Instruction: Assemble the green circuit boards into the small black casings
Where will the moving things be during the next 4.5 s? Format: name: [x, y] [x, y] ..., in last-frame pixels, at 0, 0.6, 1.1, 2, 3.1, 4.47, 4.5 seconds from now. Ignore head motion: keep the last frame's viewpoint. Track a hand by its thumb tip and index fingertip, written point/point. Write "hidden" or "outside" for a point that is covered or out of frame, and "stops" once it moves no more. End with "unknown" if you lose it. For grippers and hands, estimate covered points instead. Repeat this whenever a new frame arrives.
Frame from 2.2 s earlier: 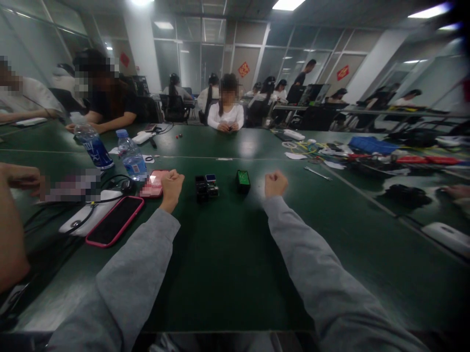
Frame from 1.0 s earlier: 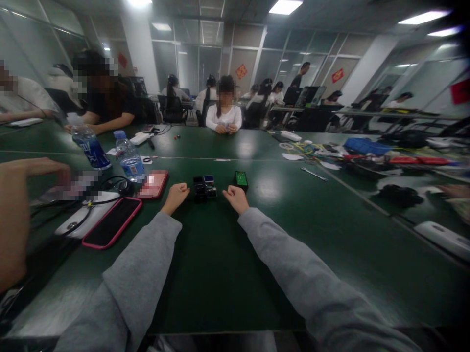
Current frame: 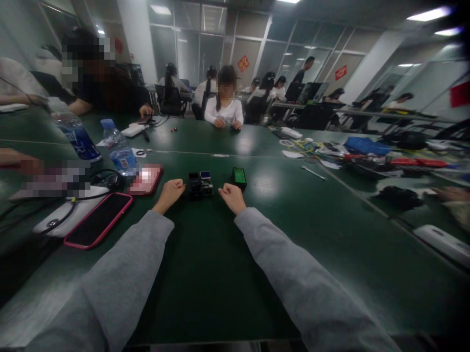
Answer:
right hand: [219, 190]/[228, 195] [218, 190]/[228, 194] [217, 185]/[226, 189] [215, 186]/[213, 181] [220, 189]/[213, 190] [212, 186]/[211, 181] [215, 185]/[213, 179]

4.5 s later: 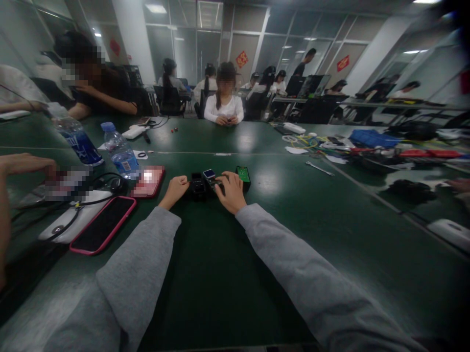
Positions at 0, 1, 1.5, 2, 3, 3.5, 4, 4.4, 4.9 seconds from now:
small black casing: [197, 186] [197, 186] [197, 182] [198, 197] [212, 201] [314, 220] [402, 238] stops
black casing with green board: [243, 177] [238, 172] [235, 169] stops
right hand: [219, 185]/[217, 180] [241, 177]/[246, 170] [193, 207]/[190, 191] [199, 198]/[197, 194] [210, 207]/[216, 189] [318, 238]/[319, 213] unknown

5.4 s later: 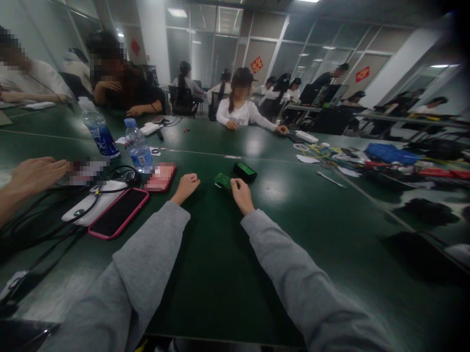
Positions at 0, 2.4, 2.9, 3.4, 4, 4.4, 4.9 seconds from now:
small black casing: [416, 255] [416, 255] hidden hidden [212, 187] [217, 193] [216, 192]
green circuit board with display: [224, 182] hidden hidden hidden [213, 181] [217, 186] [215, 185]
left hand: [198, 182]/[192, 184] [198, 182]/[191, 183] [198, 182]/[191, 184] [198, 182]/[192, 184] [204, 177]/[201, 175] [207, 179]/[205, 178] [204, 179]/[206, 176]

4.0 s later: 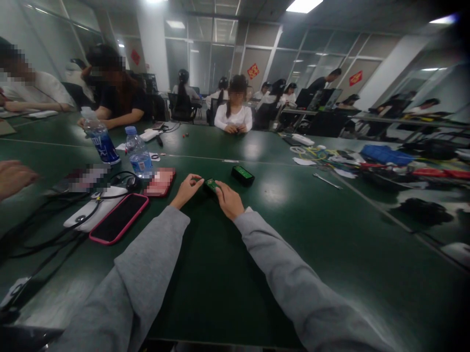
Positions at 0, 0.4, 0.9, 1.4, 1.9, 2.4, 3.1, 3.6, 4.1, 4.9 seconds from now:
black casing with green board: [242, 175] [241, 174] [241, 176] [241, 178] [241, 177] [222, 184] stops
right hand: [218, 188]/[215, 181] [244, 181]/[249, 172] [242, 184]/[244, 181] [239, 183]/[246, 180] [239, 184]/[244, 179] [226, 191]/[228, 182] stops

